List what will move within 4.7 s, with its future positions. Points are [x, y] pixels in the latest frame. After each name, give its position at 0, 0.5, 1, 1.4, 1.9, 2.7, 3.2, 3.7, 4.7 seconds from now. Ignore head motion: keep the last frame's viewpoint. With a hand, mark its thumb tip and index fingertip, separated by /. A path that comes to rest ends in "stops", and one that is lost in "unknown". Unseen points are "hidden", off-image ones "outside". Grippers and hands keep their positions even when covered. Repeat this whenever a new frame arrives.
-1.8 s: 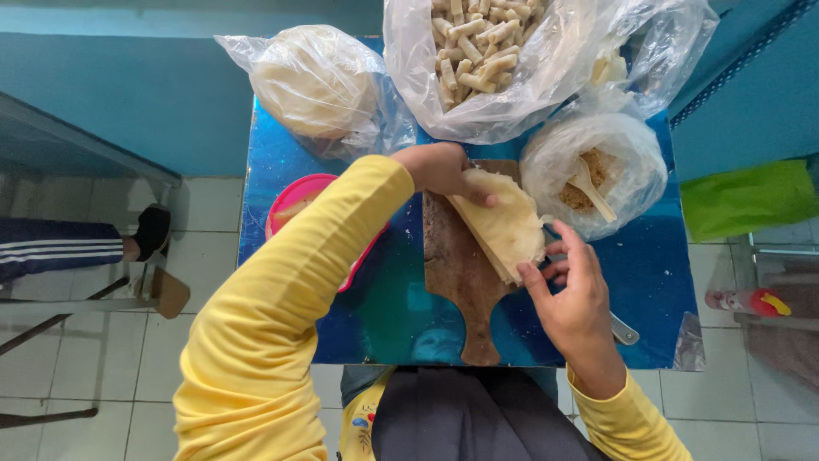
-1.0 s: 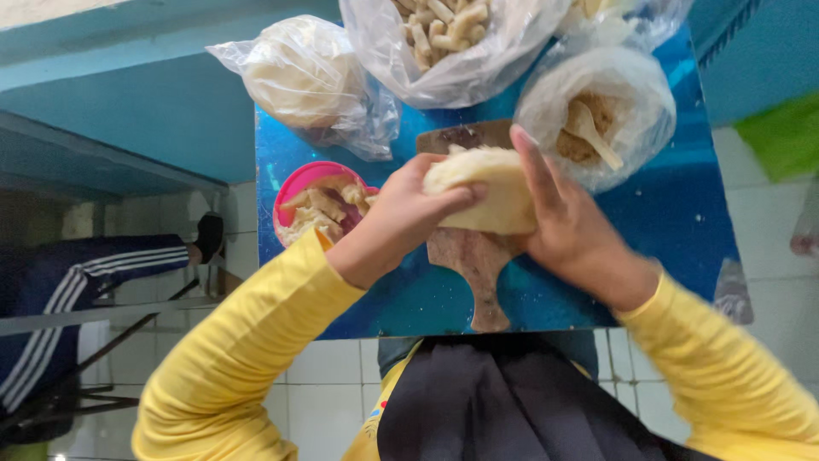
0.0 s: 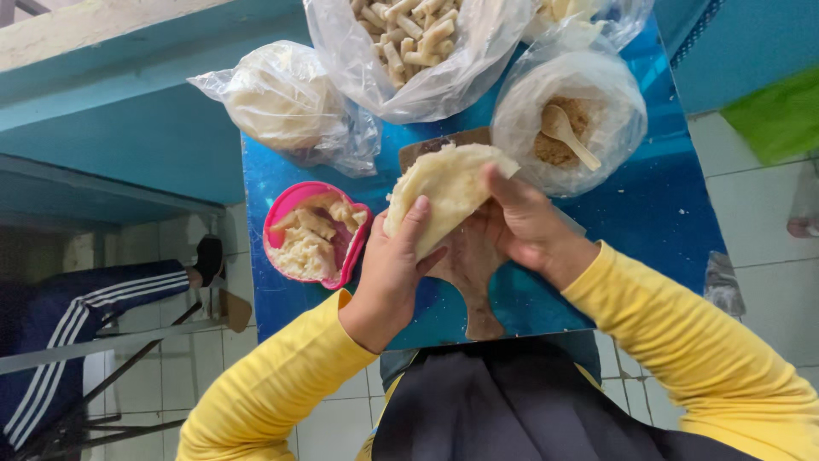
kitchen knife: [573, 227] [573, 227] [573, 227] [588, 245] [500, 244] [462, 226] [478, 229] [470, 221] [477, 234]
stack of pastry wrappers: [448, 190] [439, 219] [450, 203] [451, 196] [451, 216] [465, 208] [474, 210] [474, 203] [474, 198]
left hand: [421, 201]/[428, 195] [422, 257]/[421, 242] [473, 281]/[442, 220] [484, 271]/[474, 210] [423, 257]/[437, 184] [432, 238]/[476, 192] [435, 266]/[487, 200] [444, 245]/[486, 196] [430, 268]/[489, 202]
right hand: [490, 169]/[460, 159] [446, 187]/[451, 178] [553, 251]/[566, 222] [612, 297]/[627, 280] [550, 293]/[551, 260] [511, 266]/[495, 222] [510, 270]/[521, 250] [490, 262]/[509, 259] [493, 264]/[514, 263]

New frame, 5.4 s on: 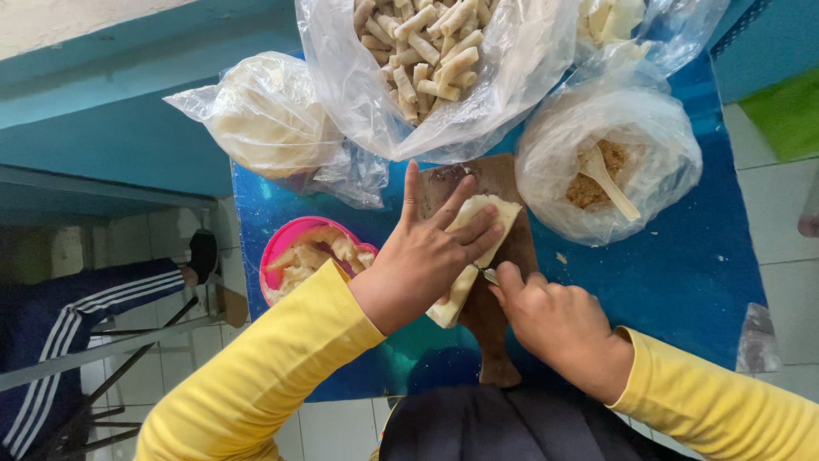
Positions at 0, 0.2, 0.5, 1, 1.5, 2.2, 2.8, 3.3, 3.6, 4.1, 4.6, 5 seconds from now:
kitchen knife: [489, 274] [508, 287] [484, 269] [575, 320] [699, 211] [670, 217] [672, 231] stops
stack of pastry wrappers: [486, 230] [485, 231] [486, 228] [487, 234] [470, 237] stops
thick wedge of pastry wrappers: hidden hidden hidden hidden [448, 282] [450, 275] [454, 317] [495, 340] [511, 343] [541, 314] [512, 358] [484, 379]
left hand: [441, 293]/[500, 225] [439, 292]/[499, 223] [452, 269]/[503, 220] [461, 254]/[507, 214] [447, 272]/[419, 220] [462, 266]/[424, 237] [461, 322]/[443, 276] [459, 291]/[443, 267] [465, 262]/[447, 257] [450, 256]/[439, 251] [446, 238]/[426, 222] [483, 309]/[470, 278]
right hand: [496, 287]/[520, 287] [520, 304]/[539, 300] [492, 281]/[513, 280] [602, 346]/[616, 333] [696, 246]/[714, 231] [647, 231]/[676, 203] [677, 252]/[718, 231] [516, 336]/[512, 288] [525, 341]/[531, 287] [576, 289]/[544, 253] [528, 335]/[517, 292] [512, 362]/[505, 318]

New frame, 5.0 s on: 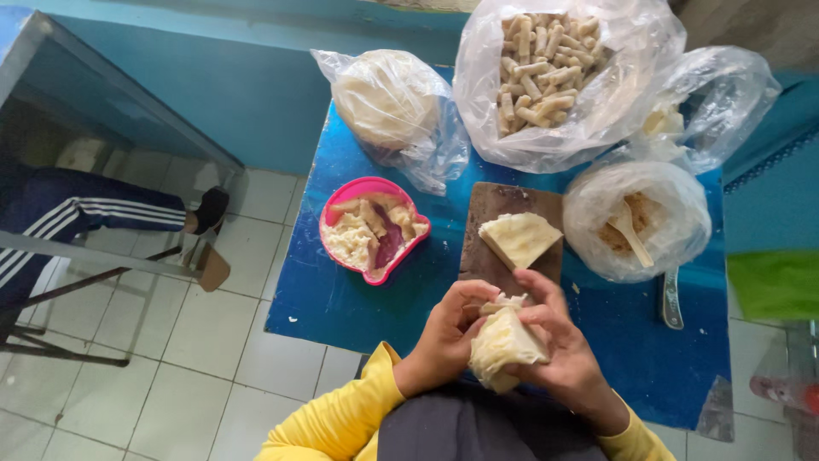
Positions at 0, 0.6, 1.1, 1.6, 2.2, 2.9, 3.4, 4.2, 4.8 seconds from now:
thick wedge of pastry wrappers: [505, 343] [574, 279] [412, 128] [394, 136] [369, 149] stops
clear plastic bag of round wrappers: [388, 106] [387, 95] [375, 90] [380, 94] [392, 103] [380, 107] stops
left hand: [494, 315]/[492, 285] [424, 134]/[427, 138] [381, 104]/[380, 108] [404, 143]/[410, 117] [443, 191]/[428, 188] [428, 184]/[428, 186] [477, 251]/[475, 219] [502, 256]/[481, 226] [522, 245]/[501, 223]
right hand: [507, 368]/[513, 327] [596, 270]/[588, 224] [427, 101]/[413, 99] [390, 141]/[385, 130] [489, 213]/[480, 190] [521, 261]/[518, 250] [530, 266]/[520, 249] [547, 237]/[542, 231] [562, 230]/[554, 226]

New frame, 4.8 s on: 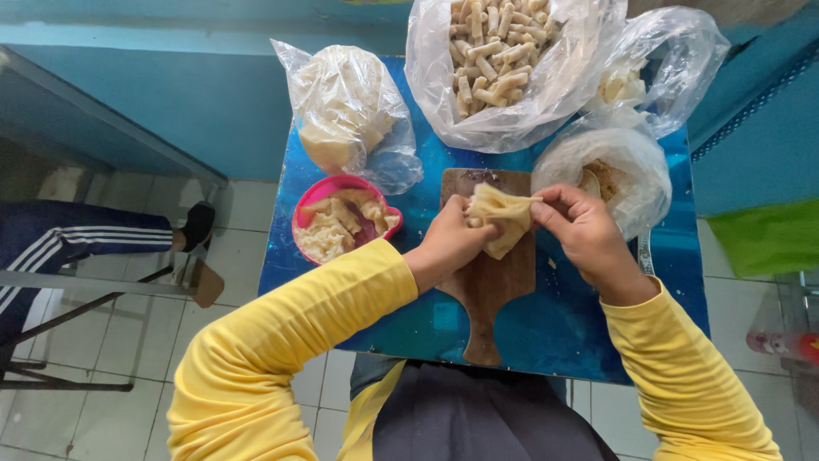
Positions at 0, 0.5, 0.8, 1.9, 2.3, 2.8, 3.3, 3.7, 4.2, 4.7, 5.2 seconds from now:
stack of pastry wrappers: [500, 218] [566, 184] [502, 269] [488, 292] [488, 292] [488, 292] [488, 292] [484, 293] [502, 218] [478, 225] [481, 225]
small wedge of pastry wrappers: hidden [499, 223] [486, 207] [490, 226] [385, 161] [405, 148] [411, 152] [400, 142] stops
clear plastic bag of round wrappers: [346, 109] [346, 109] [346, 109] [348, 103] [331, 84] [344, 92] [348, 99] [353, 105] stops
left hand: [500, 226]/[479, 207] [495, 201]/[480, 199] [485, 178]/[474, 179] [400, 141]/[402, 138] [409, 104]/[409, 105] [402, 117]/[401, 116] [403, 139]/[405, 132] [436, 188]/[432, 181] [420, 212]/[471, 204] [452, 238]/[469, 227] [463, 258]/[476, 226]
right hand: [536, 207]/[529, 204] [610, 182]/[600, 178] [532, 295]/[530, 280] [480, 229]/[485, 211] [390, 149]/[389, 144] [404, 120]/[406, 130] [416, 161]/[420, 145] [489, 291]/[482, 260] [500, 240]/[499, 214] [485, 234]/[505, 201] [480, 247]/[485, 238]

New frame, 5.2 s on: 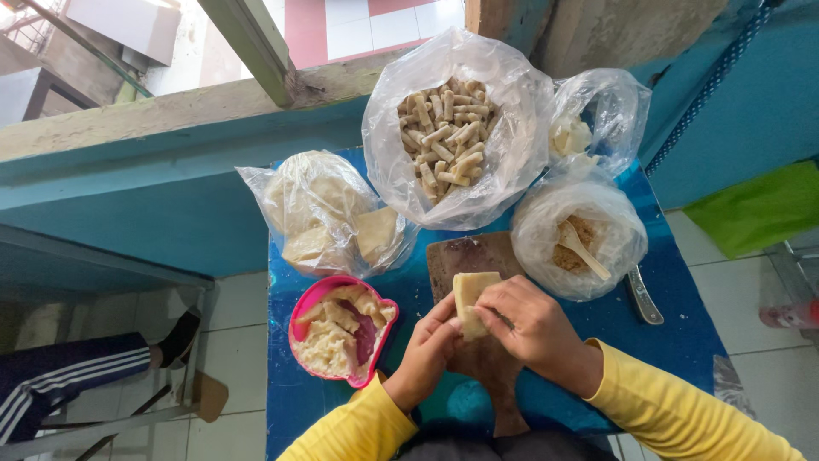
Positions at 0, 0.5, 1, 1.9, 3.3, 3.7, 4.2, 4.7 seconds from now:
stack of pastry wrappers: [473, 300] [454, 301] [424, 299] [419, 292] [423, 286] [427, 288] [457, 287] [463, 286]
thin pastry wrapper sheet: hidden [495, 274] [470, 256] [464, 290] [468, 308] stops
left hand: [463, 325]/[468, 287] [446, 318]/[447, 288] [422, 320]/[409, 293] [421, 312]/[410, 288] [419, 316]/[410, 278] [425, 311]/[414, 273] [454, 297]/[460, 253] [468, 292]/[467, 254]
right hand: [478, 315]/[480, 306] [527, 251]/[513, 252] [481, 272]/[479, 263] [477, 276]/[480, 265] [476, 368]/[462, 339] [474, 386]/[458, 353] [491, 322]/[487, 307] [483, 305]/[479, 293]

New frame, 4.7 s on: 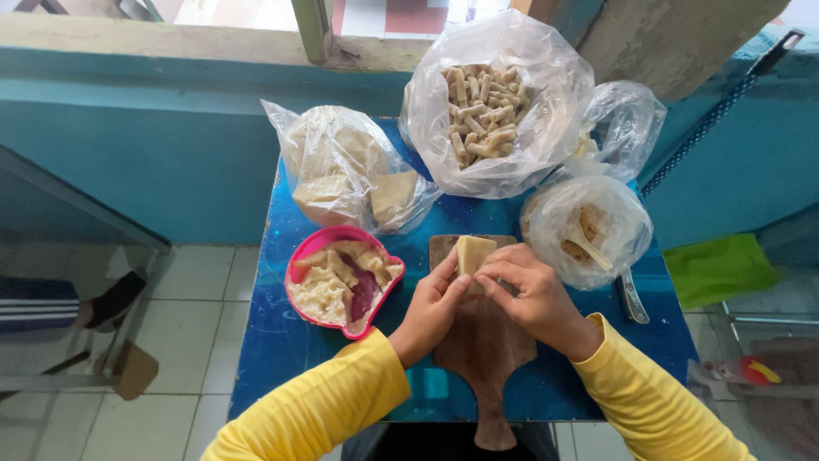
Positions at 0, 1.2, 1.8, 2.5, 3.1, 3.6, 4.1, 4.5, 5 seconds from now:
stack of pastry wrappers: [475, 256] [466, 271] [444, 262] [455, 265] [473, 275] [482, 289] [440, 253] [447, 257] [478, 280]
thin pastry wrapper sheet: hidden [558, 215] [470, 274] [475, 275] [445, 289] [445, 289] [445, 289] [445, 289] hidden
thin pastry wrapper sheet: hidden hidden hidden hidden hidden [535, 252] [477, 286] [478, 290] hidden
left hand: [463, 278]/[466, 244] [446, 280]/[454, 253] [416, 261]/[430, 242] [426, 269]/[440, 245] [462, 296]/[467, 255] [463, 296]/[471, 261] [426, 270]/[423, 233] [433, 275]/[430, 239] [464, 306]/[469, 260]
right hand: [482, 286]/[481, 274] [589, 216]/[590, 214] [478, 313]/[475, 299] [465, 329]/[467, 307] [484, 304]/[485, 292] [570, 240]/[562, 233] [476, 315]/[476, 305] [474, 326]/[472, 313] [485, 315]/[483, 300]

